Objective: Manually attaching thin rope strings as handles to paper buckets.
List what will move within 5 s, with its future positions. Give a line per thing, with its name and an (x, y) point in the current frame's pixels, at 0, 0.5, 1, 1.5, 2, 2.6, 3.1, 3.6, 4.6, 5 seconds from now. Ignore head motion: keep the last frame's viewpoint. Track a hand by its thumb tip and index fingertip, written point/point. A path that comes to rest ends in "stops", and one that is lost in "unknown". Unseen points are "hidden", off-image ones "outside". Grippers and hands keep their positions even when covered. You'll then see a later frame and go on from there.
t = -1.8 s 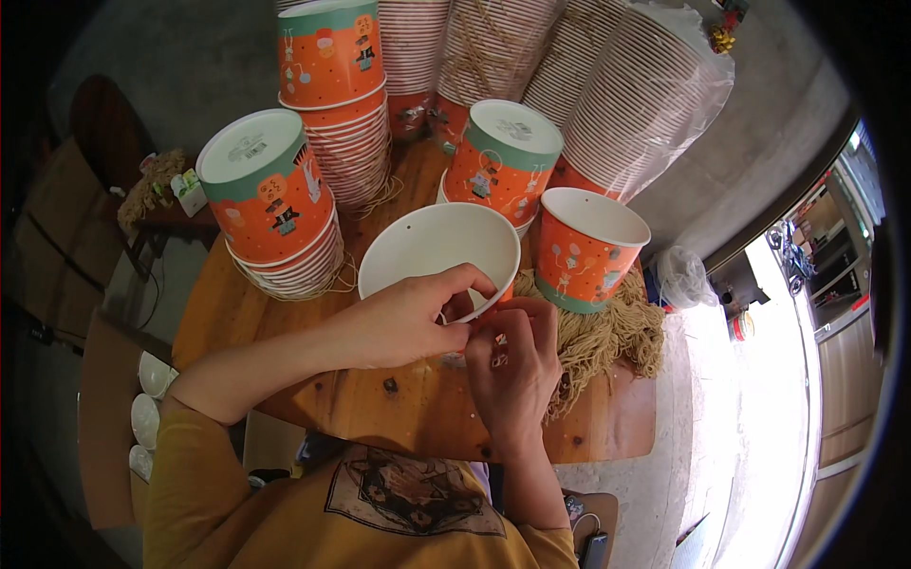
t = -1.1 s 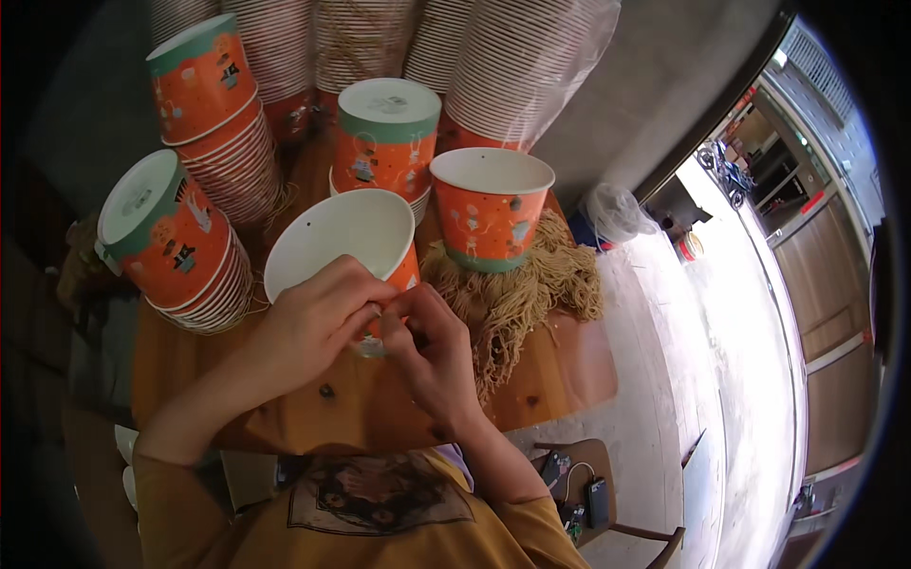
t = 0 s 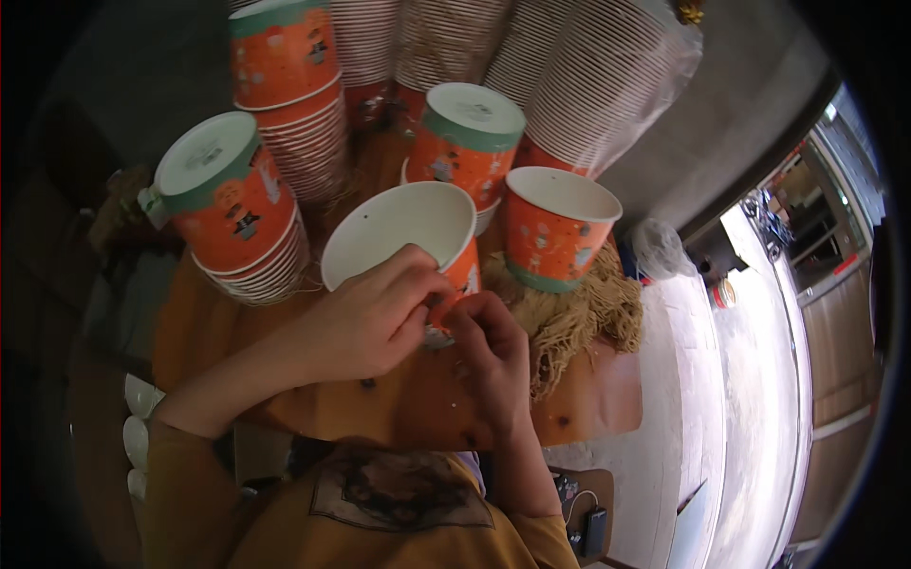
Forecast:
orange paper bucket with white interior: (404, 249) (398, 253) (392, 251) (398, 250) (402, 251) (396, 268) (384, 280) (389, 277) (398, 289) (397, 287)
thin tan rope string: hidden hidden hidden hidden hidden hidden hidden (438, 309) (462, 321) (460, 308)
left hand: (421, 311)/(442, 293) (426, 320)/(423, 307) (415, 308)/(417, 289) (414, 303)/(435, 273) (422, 311)/(441, 275) (445, 311)/(450, 312) (436, 330)/(433, 322) (426, 305)/(419, 294) (453, 327)/(453, 324) (464, 332)/(464, 331)
right hand: (451, 315)/(448, 320) (445, 313)/(445, 318) (442, 311)/(448, 313) (447, 304)/(459, 305) (452, 301)/(462, 301) (451, 325)/(461, 325) (442, 338)/(449, 337) (479, 321)/(483, 316) (475, 350)/(472, 350) (468, 288)/(471, 287)

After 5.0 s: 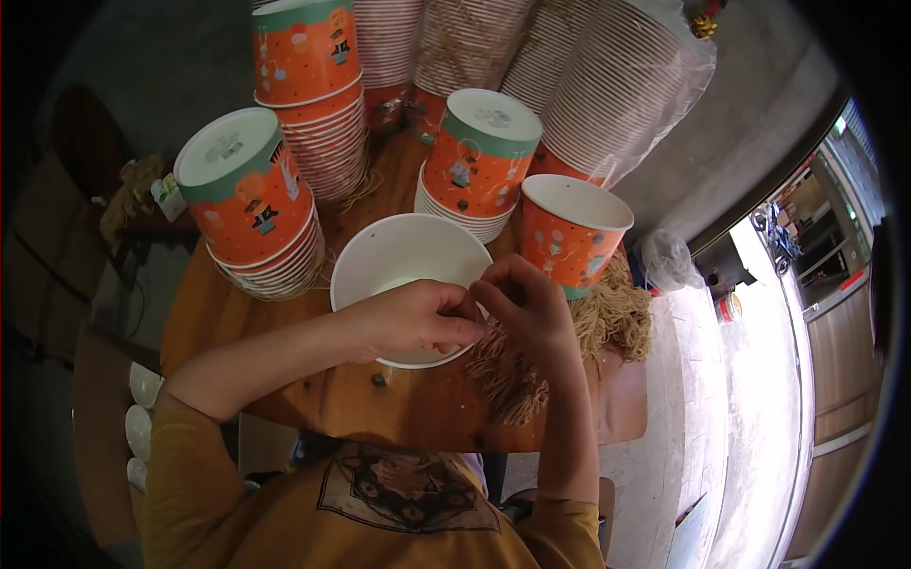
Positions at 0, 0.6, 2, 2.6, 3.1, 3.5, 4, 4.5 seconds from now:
thin tan rope string: (474, 310) (491, 319) (478, 322) (487, 328) (475, 336) (491, 327) (487, 330) (482, 329)
left hand: (477, 333)/(476, 333) (486, 325)/(484, 328) (466, 336)/(484, 303) (467, 337)/(463, 324) (465, 330)/(463, 317) (469, 328)/(470, 306) (475, 327)/(476, 301) (472, 337)/(484, 304)
right hand: (482, 291)/(484, 289) (496, 329)/(503, 325) (482, 328)/(489, 324) (489, 333)/(497, 332) (480, 344)/(486, 340) (491, 333)/(496, 337) (494, 334)/(507, 325) (485, 337)/(491, 332)

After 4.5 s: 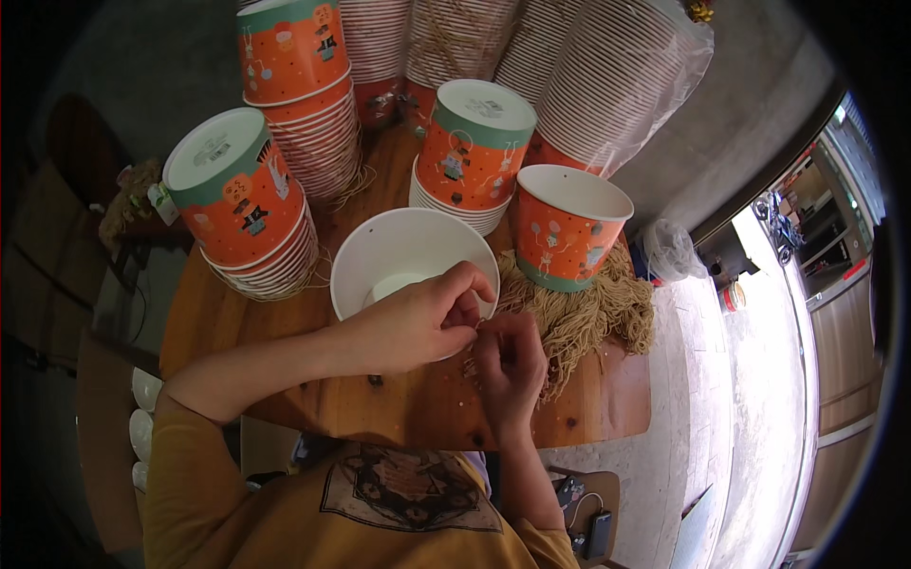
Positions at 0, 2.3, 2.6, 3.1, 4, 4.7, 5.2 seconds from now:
orange paper bucket with white interior: (414, 283) (419, 284) (422, 282) (423, 284) (418, 284) (447, 289) (440, 285)
thin tan rope string: (480, 326) (486, 338) (492, 334) (493, 332) (480, 350) (440, 299) (441, 302)
left hand: (470, 333)/(481, 299) (471, 336)/(467, 325) (468, 326)/(461, 317) (479, 337)/(477, 324) (417, 373)/(424, 354) (433, 326)/(420, 322) (404, 350)/(403, 334)
right hand: (484, 333)/(489, 328) (497, 341)/(503, 335) (498, 351)/(512, 333) (499, 339)/(508, 330) (525, 360)/(530, 348) (448, 296)/(461, 297) (463, 274)/(476, 278)

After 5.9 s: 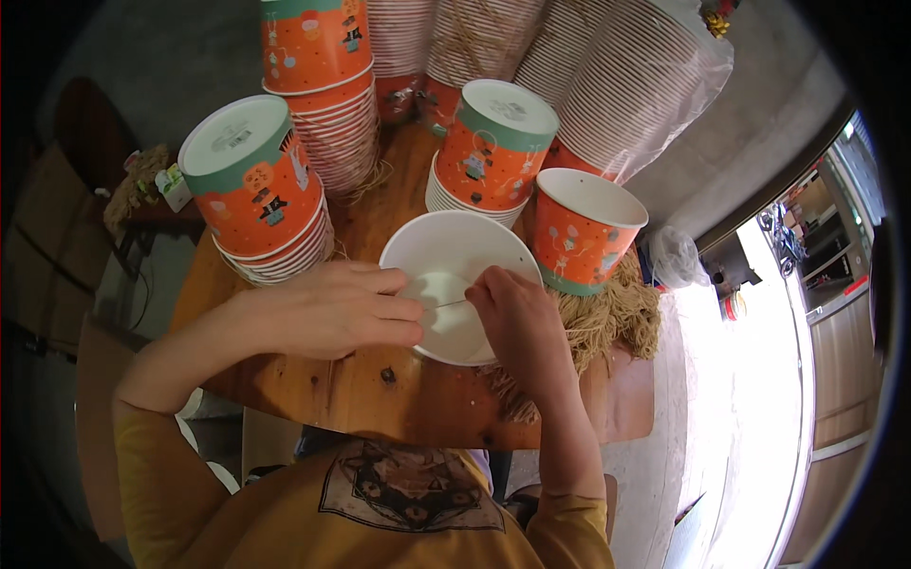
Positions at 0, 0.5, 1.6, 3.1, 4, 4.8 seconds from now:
orange paper bucket with white interior: (460, 287) (469, 284) (424, 287) (447, 281) stops
thin tan rope string: (448, 303) (459, 282) (485, 251) (487, 250) (481, 245) (479, 245)
left hand: (371, 334)/(402, 333) (382, 306)/(399, 301) (387, 236)/(396, 233) (465, 386)/(465, 357) (447, 351)/(461, 328) (457, 333)/(467, 317)
right hand: (476, 288)/(488, 294) (493, 270)/(501, 276) (600, 264)/(580, 266) (470, 394)/(478, 379) (470, 361)/(488, 360) (463, 351)/(481, 353)

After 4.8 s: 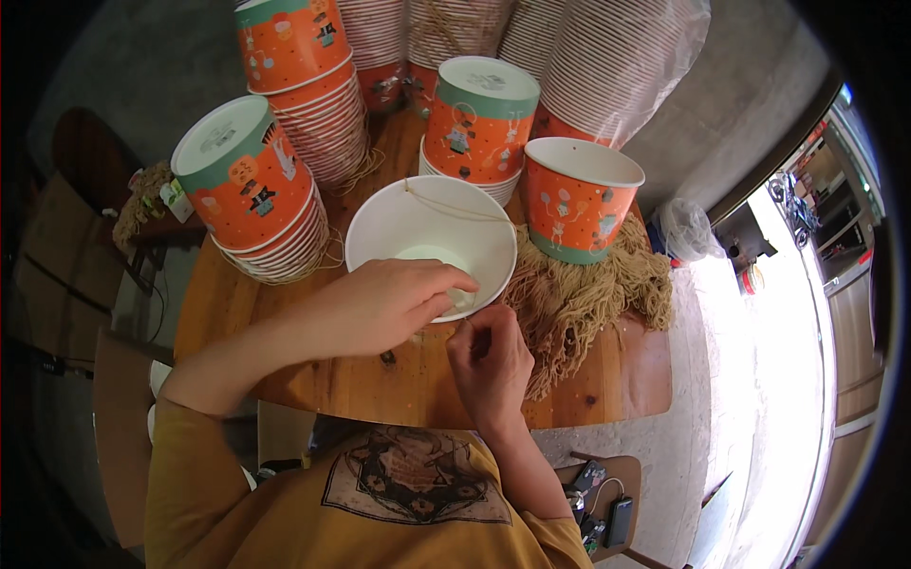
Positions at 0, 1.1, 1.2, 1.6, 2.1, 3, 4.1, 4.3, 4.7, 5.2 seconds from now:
thin tan rope string: (467, 216) (451, 214) (450, 213) (449, 217) (435, 229) (438, 234) (448, 231) (446, 231) (436, 238) (429, 241)
left hand: (448, 305)/(459, 289) (481, 270)/(476, 271) (482, 269)/(478, 270) (490, 282)/(490, 284) (498, 298)/(494, 299) (501, 291)/(503, 295) (488, 301)/(499, 275) (486, 300)/(499, 274) (481, 310)/(490, 290) (477, 310)/(479, 294)
right hand: (460, 327)/(477, 326) (473, 306)/(480, 292) (471, 306)/(478, 290) (496, 304)/(501, 288) (513, 264)/(507, 259) (497, 310)/(512, 308) (501, 304)/(509, 296) stops

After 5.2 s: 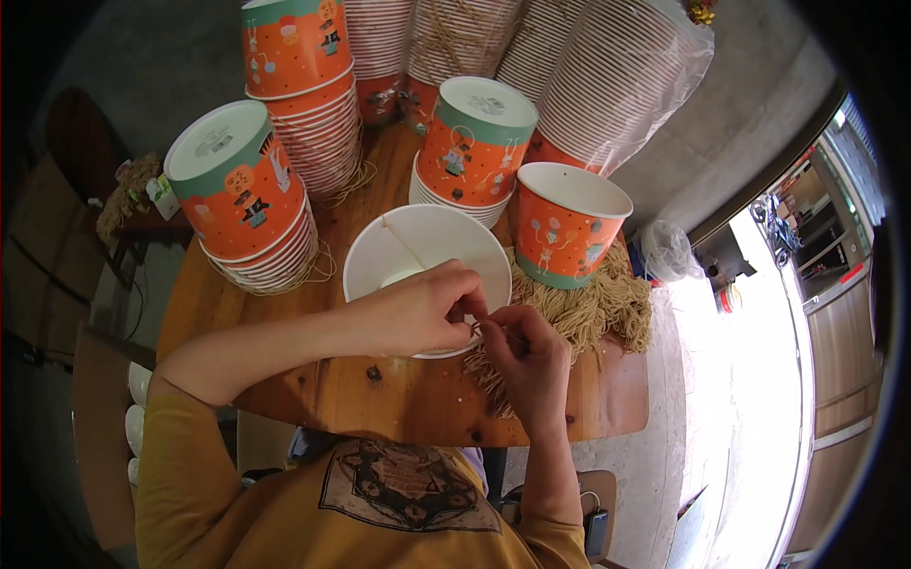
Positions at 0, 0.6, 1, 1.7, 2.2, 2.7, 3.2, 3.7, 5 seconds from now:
thin tan rope string: (421, 263) (428, 265) (428, 265) (430, 268) (423, 262) (427, 265) (430, 264) (432, 265) (440, 270)
left hand: (466, 333)/(468, 318) (470, 329)/(468, 315) (469, 329)/(469, 317) (470, 327)/(471, 320) (469, 326)/(473, 322) (475, 327)/(478, 318) (484, 329)/(493, 298) (483, 329)/(495, 296) (478, 330)/(475, 322)

